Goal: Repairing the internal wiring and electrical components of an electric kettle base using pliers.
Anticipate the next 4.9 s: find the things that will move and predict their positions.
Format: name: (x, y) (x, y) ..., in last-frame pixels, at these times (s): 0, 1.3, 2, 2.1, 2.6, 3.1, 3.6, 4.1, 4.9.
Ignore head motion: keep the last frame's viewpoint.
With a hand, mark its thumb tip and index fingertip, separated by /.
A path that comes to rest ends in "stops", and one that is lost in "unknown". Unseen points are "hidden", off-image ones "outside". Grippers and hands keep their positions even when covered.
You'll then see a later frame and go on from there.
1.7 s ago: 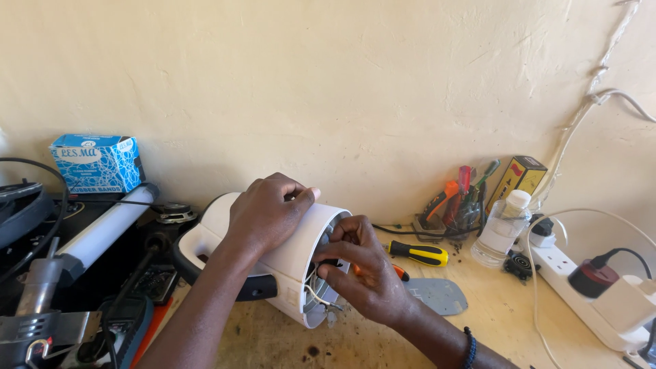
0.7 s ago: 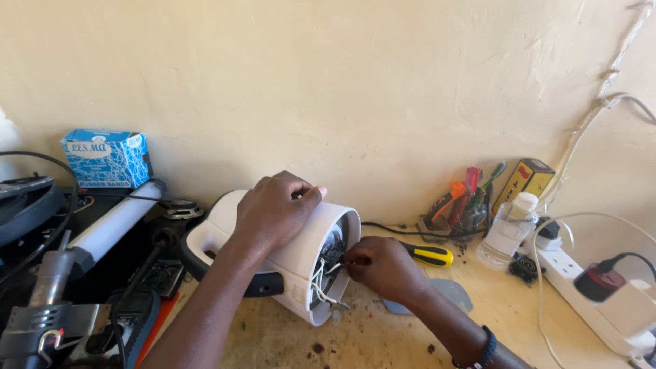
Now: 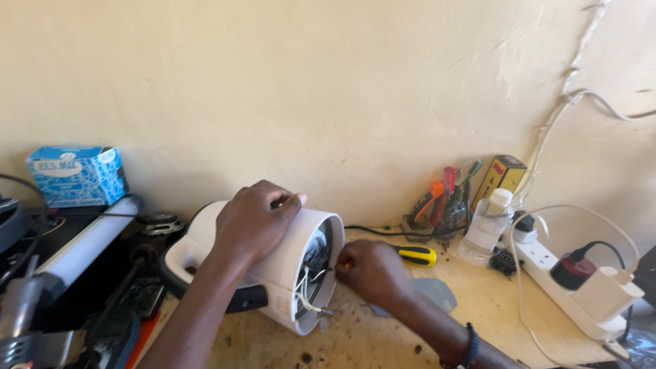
white electric kettle: (260, 266) (260, 263) (258, 266) (260, 265) (260, 265) (262, 264) (272, 260) (266, 253) (273, 251)
round black and metal kettle thermostat: (316, 258) (315, 258) (316, 261) (318, 261) (320, 257) (373, 200) (324, 172) (311, 173) (306, 175)
left hand: (301, 195)/(295, 206) (292, 194)/(291, 205) (290, 198)/(289, 203) (290, 197)/(290, 203) (289, 196)/(289, 204) (289, 201)/(288, 209) (283, 184)/(278, 189) (296, 158)/(305, 163) (295, 164)/(304, 160)
right hand: (340, 271)/(342, 271) (311, 278)/(323, 266) (317, 277)/(325, 257) (319, 275)/(325, 257) (322, 271)/(325, 249) (376, 202)/(376, 189) (336, 174)/(322, 156) (327, 176)/(313, 162) (331, 155)/(308, 165)

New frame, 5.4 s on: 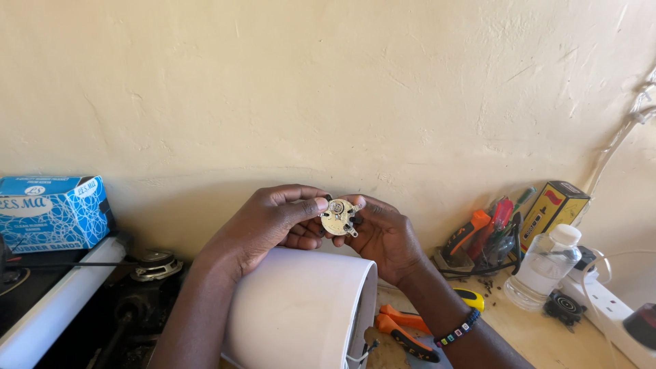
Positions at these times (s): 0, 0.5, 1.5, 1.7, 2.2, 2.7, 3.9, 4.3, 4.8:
left hand: (328, 204)/(331, 200) (321, 211)/(333, 203) (316, 208)/(322, 205) (316, 207)/(322, 206) (318, 206)/(325, 210) (318, 195)/(322, 206) (322, 219)/(331, 196) (319, 213)/(329, 197) (318, 221)/(332, 194)
right hand: (357, 201)/(335, 200) (349, 212)/(338, 210) (349, 221)/(331, 214) (350, 220)/(329, 214) (354, 213)/(329, 213) (352, 213)/(338, 208) (326, 244)/(338, 193) stops

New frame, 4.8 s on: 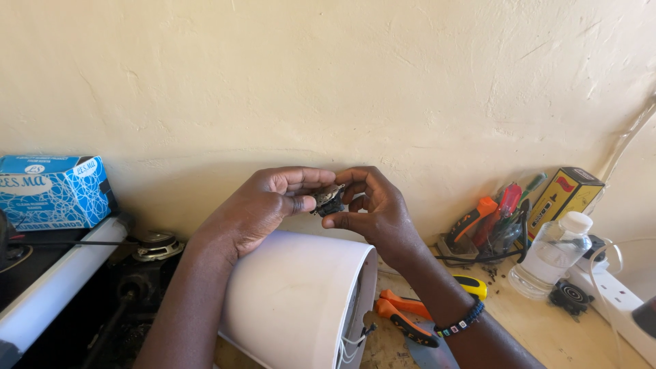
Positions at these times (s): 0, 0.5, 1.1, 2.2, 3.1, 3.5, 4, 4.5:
left hand: (315, 203)/(331, 176) (311, 199)/(332, 177) (304, 193)/(326, 173) (309, 193)/(331, 176) (313, 196)/(332, 178) (313, 201)/(326, 175) stops
right hand: (321, 223)/(336, 180) (320, 226)/(340, 197) (327, 225)/(340, 204) (319, 229)/(321, 193) (317, 232)/(319, 197) stops

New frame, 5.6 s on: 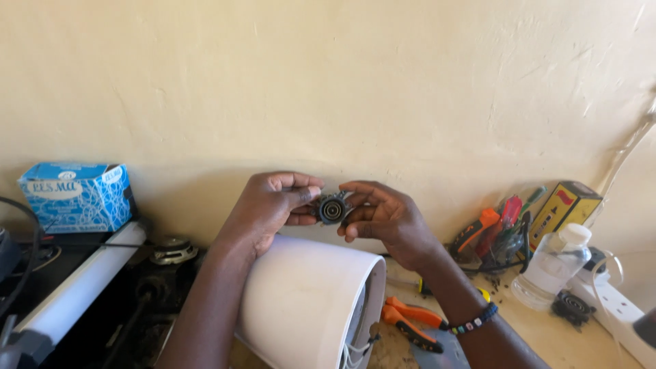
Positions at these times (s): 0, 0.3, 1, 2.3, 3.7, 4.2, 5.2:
round black and metal kettle thermostat: (331, 209) (331, 211) (342, 209) (290, 167) hidden hidden hidden
thin white pin: hidden hidden hidden (312, 213) (304, 201) (311, 204) (323, 206)
right hand: (344, 235)/(342, 190) (348, 228)/(345, 189) (358, 213)/(352, 190) (307, 177)/(305, 158) (378, 206)/(366, 203) (490, 292)/(499, 293) (558, 318)/(575, 312)

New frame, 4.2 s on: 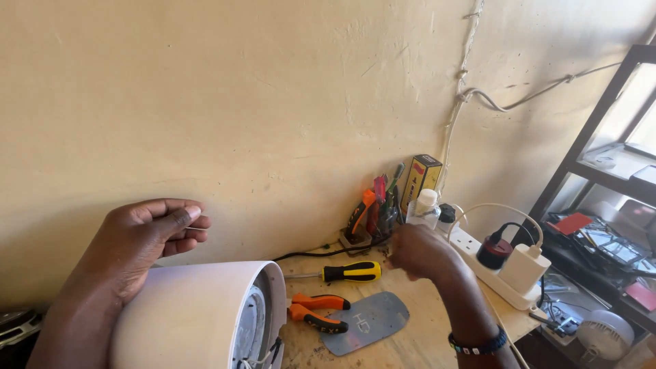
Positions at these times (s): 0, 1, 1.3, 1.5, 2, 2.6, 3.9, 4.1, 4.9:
round black and metal kettle thermostat: hidden (440, 265) (410, 257) (316, 222) (245, 231) (249, 232) (224, 228) (225, 229) (236, 234)
thin white pin: (196, 229) (209, 228) (209, 228) (213, 225) (210, 224) hidden hidden hidden hidden
left hand: (192, 212)/(201, 211) (204, 210)/(215, 211) (205, 213)/(215, 211) (208, 212)/(213, 203) (236, 238)/(236, 206) (228, 235)/(235, 217) (219, 236)/(228, 203) (219, 236)/(229, 204) (231, 247)/(232, 208)
right hand: (385, 265)/(392, 263) (437, 270)/(448, 260) (415, 268)/(426, 267) (325, 237)/(323, 225) (259, 243)/(253, 211) (265, 240)/(256, 211) (260, 240)/(254, 207) (261, 240)/(255, 208) (262, 237)/(260, 213)

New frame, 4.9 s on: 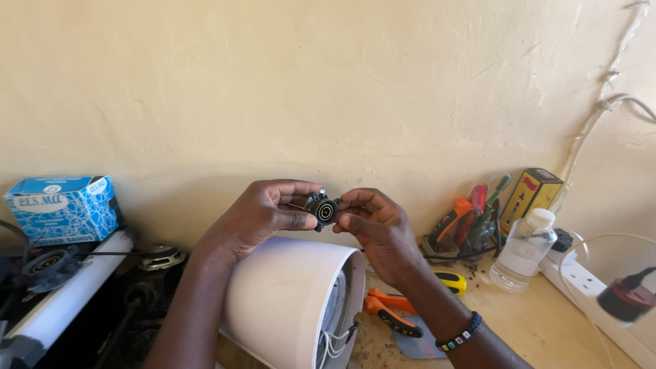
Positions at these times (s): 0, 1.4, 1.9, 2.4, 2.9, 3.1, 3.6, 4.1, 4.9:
round black and metal kettle thermostat: (324, 210) (355, 197) (347, 302) (339, 302) (337, 305) (337, 305) (335, 307) stops
left hand: (314, 224)/(319, 189) (326, 220)/(328, 192) (317, 222)/(330, 201) stops
right hand: (342, 220)/(343, 198) (345, 215)/(362, 183) (347, 331)/(354, 292) (338, 325)/(351, 299) (340, 320)/(353, 300) (337, 322)/(352, 303) (332, 328)/(347, 310) (329, 330)/(352, 313) (327, 328)/(344, 310)

